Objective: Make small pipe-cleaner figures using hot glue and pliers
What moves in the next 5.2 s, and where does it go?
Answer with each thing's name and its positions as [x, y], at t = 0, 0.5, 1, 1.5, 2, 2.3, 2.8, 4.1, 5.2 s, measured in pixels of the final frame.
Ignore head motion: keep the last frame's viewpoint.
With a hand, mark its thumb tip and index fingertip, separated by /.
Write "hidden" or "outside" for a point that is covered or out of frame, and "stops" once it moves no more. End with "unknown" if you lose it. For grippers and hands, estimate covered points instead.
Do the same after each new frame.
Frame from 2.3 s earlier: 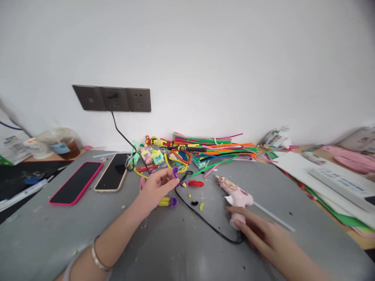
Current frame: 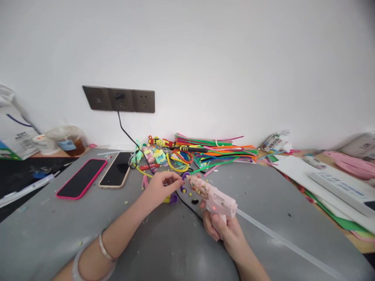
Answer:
pink hot glue gun: [217, 202] [218, 203] [218, 202] [216, 203] [219, 198] [247, 189] [238, 188] [235, 191] [235, 191]
tiny yellow pipe-cleaner snippet: [190, 194] [190, 194] [190, 194] [190, 194] [190, 194] [190, 194] [190, 194] [190, 194] [192, 169]
right hand: [212, 213]/[199, 208] [210, 212]/[200, 209] [209, 212]/[201, 210] [209, 214]/[200, 213] [212, 208]/[201, 204] [246, 190]/[222, 187] [226, 198]/[232, 206] [195, 190]/[193, 196] [196, 169]/[196, 173]

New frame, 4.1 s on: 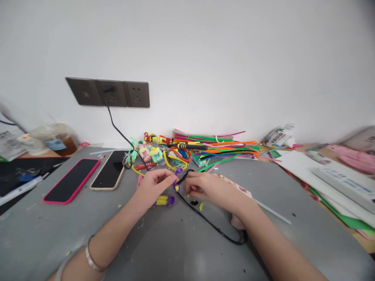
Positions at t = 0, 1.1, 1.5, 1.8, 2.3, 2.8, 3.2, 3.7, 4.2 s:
tiny yellow pipe-cleaner snippet: [188, 195] [190, 169] [185, 175] [183, 176] [183, 176] [184, 176] [185, 177] [185, 176] [170, 166]
left hand: [179, 176]/[177, 184] [181, 179]/[177, 188] [180, 181]/[176, 189] [180, 182]/[177, 189] [182, 182]/[178, 189] [182, 181]/[179, 187] [182, 181]/[180, 189] [183, 181]/[179, 187] [177, 171]/[170, 177]
right hand: [194, 191]/[191, 197] [194, 169]/[194, 174] [191, 174]/[187, 179] [190, 176]/[186, 180] [190, 176]/[185, 181] [188, 172]/[187, 172] [185, 176]/[185, 177] [190, 172]/[188, 168] [186, 172]/[184, 175]

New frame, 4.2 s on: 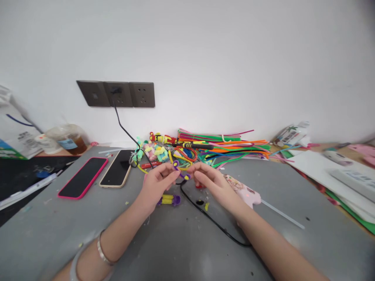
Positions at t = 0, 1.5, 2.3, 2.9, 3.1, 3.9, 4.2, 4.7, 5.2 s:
pink hot glue gun: [246, 194] [246, 194] [246, 194] [246, 194] [246, 194] [248, 197] [273, 196] [241, 192] [243, 207]
small curled purple pipe-cleaner piece: [180, 172] [181, 173] [185, 170] [187, 185] [194, 197] stops
purple and yellow pipe-cleaner figure body: [168, 200] [168, 200] [168, 200] [166, 200] [166, 201] [176, 181] [174, 176] [179, 180] [182, 183]
tiny yellow pipe-cleaner snippet: [175, 165] [175, 166] [180, 162] [179, 179] [188, 192] [190, 192] [190, 192] [190, 192] hidden
left hand: [183, 170]/[176, 175] [183, 172]/[178, 176] [184, 178]/[182, 177] [162, 209]/[164, 199] [163, 208]/[164, 201] [184, 184]/[174, 182] [183, 177]/[177, 173] [185, 180]/[179, 187] [188, 184]/[182, 190]
right hand: [192, 172]/[189, 175] [190, 176]/[192, 180] [194, 172]/[196, 177] [193, 184]/[199, 190] [201, 196]/[207, 201] [240, 214]/[234, 212] [257, 217]/[257, 205] [237, 216]/[225, 202] [233, 218]/[224, 230]

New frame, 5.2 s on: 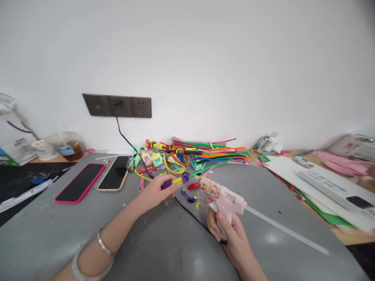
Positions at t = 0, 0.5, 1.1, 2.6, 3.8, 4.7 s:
pink hot glue gun: [226, 201] [217, 205] [217, 206] [219, 209] [218, 204] [228, 205]
purple and yellow pipe-cleaner figure body: [176, 181] [177, 184] [177, 185] [177, 185] [176, 181] [171, 173]
left hand: [181, 184]/[176, 190] [182, 188]/[178, 194] [183, 188]/[179, 192] [182, 187]/[178, 194] [180, 183]/[178, 188] [174, 173]/[173, 181]
right hand: [218, 211]/[212, 223] [209, 216]/[202, 214] [208, 216]/[200, 215] [209, 219]/[201, 217] [209, 216]/[207, 229] [217, 212]/[215, 233]

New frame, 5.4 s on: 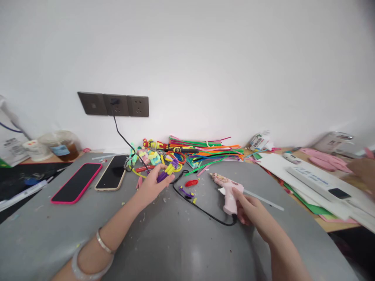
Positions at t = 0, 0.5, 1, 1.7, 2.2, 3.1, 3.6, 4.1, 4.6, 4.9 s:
small curled purple pipe-cleaner piece: [186, 194] [186, 194] [185, 181] [186, 167] [186, 166] [181, 169] stops
purple and yellow pipe-cleaner figure body: [167, 171] [167, 170] [166, 169] [170, 175] [170, 175] [174, 181] [176, 183] stops
left hand: [174, 175]/[168, 172] [172, 173]/[167, 172] [171, 171]/[167, 171] [176, 171]/[174, 172] [176, 172]/[173, 173] [181, 180]/[174, 179] [182, 184]/[175, 181] [181, 184]/[174, 181] [181, 184]/[178, 178] [182, 185]/[179, 177]
right hand: [227, 187]/[234, 209] [193, 187]/[190, 188] [189, 184]/[187, 188] [186, 167]/[189, 160] [186, 169]/[186, 161] [189, 165]/[187, 164] [183, 169]/[186, 162] stops

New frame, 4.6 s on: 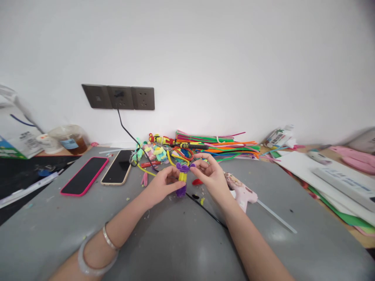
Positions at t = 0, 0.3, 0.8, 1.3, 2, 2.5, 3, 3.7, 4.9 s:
small curled purple pipe-cleaner piece: [186, 168] [185, 168] [185, 168] [176, 158] [168, 152] [179, 161] [184, 164] [174, 156] [185, 161]
purple and yellow pipe-cleaner figure body: [182, 181] [182, 181] [182, 182] [175, 170] [168, 165] [169, 171] [171, 172] [164, 169] [182, 175]
left hand: [188, 183]/[184, 176] [188, 183]/[185, 175] [188, 185]/[184, 176] [181, 171]/[170, 169] [173, 167]/[161, 165] [175, 170]/[169, 174] [176, 174]/[168, 168] [170, 168]/[161, 168] [186, 180]/[182, 179]
right hand: [190, 166]/[196, 158] [190, 167]/[196, 159] [190, 168]/[197, 160] [206, 157]/[205, 163] [210, 158]/[210, 167] [196, 163]/[190, 168] [200, 161]/[191, 167] [190, 166]/[193, 173] [183, 171]/[180, 175]

